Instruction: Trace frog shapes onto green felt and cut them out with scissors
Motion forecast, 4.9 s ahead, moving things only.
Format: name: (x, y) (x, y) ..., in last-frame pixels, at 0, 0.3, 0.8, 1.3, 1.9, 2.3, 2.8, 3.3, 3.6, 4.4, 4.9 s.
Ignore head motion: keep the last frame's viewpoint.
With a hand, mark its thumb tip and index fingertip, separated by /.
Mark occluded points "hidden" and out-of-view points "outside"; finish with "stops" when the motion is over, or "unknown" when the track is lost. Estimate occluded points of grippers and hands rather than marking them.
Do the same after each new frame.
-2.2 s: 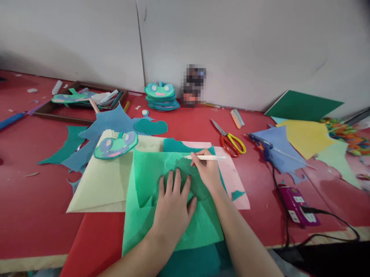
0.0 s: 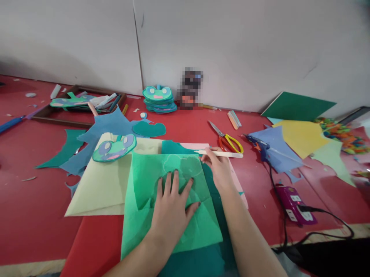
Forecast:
white marking pen: (220, 154) (227, 153) (230, 152) (228, 150) (205, 159) stops
right hand: (208, 149)/(207, 152) (213, 147)/(209, 149) (229, 143)/(227, 150) (223, 142)/(218, 149) (191, 154)/(194, 160) (190, 155)/(192, 161) (189, 156)/(191, 162) (188, 156)/(190, 162) (190, 155)/(191, 162) stops

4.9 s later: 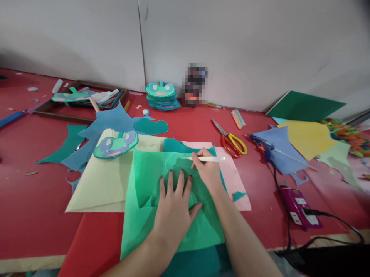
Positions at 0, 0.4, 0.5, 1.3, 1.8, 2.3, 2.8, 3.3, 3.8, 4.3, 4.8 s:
white marking pen: (207, 158) (206, 158) (206, 158) (208, 158) (212, 157) (204, 159) (208, 158) (216, 155) (213, 156) stops
right hand: (193, 153)/(196, 162) (193, 153)/(195, 161) (193, 153)/(196, 161) (197, 154)/(200, 161) (198, 151)/(201, 159) (191, 154)/(193, 162) (195, 153)/(197, 161) (202, 150)/(204, 157) stops

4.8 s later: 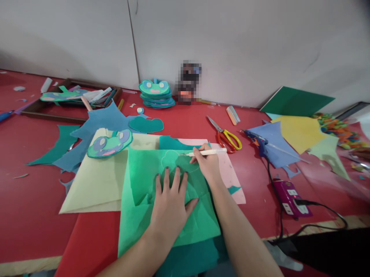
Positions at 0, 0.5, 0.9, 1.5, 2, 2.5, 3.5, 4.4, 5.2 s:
white marking pen: (206, 152) (206, 152) (207, 152) (208, 152) (208, 152) (211, 151) (209, 152) (212, 152) (215, 151)

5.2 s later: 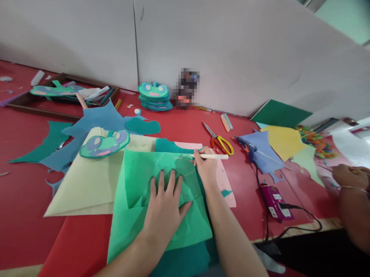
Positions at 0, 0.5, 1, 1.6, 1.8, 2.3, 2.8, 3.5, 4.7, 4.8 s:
white marking pen: (210, 156) (208, 157) (207, 157) (208, 156) (209, 156) (218, 157) (212, 158) (212, 158) (217, 162) (216, 162)
right hand: (195, 150)/(199, 157) (194, 151)/(196, 157) (195, 151)/(197, 158) (196, 152)/(198, 157) (196, 152)/(199, 157) (204, 151)/(206, 156) (200, 152)/(202, 160) (200, 154)/(203, 161) (206, 153)/(206, 162) (205, 153)/(206, 162)

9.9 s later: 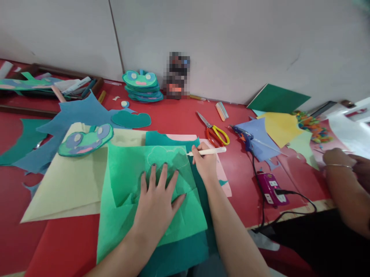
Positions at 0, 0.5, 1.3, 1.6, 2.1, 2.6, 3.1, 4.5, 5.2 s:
white marking pen: (206, 152) (207, 152) (207, 151) (214, 153) (204, 155) (202, 156) (205, 155) (206, 155) (210, 153)
right hand: (195, 147)/(198, 157) (195, 149)/(200, 158) (194, 150)/(199, 158) (200, 145)/(200, 155) (188, 152)/(194, 164) (187, 153)/(194, 164) (190, 152)/(197, 163) (192, 152)/(198, 163) (196, 148)/(199, 160)

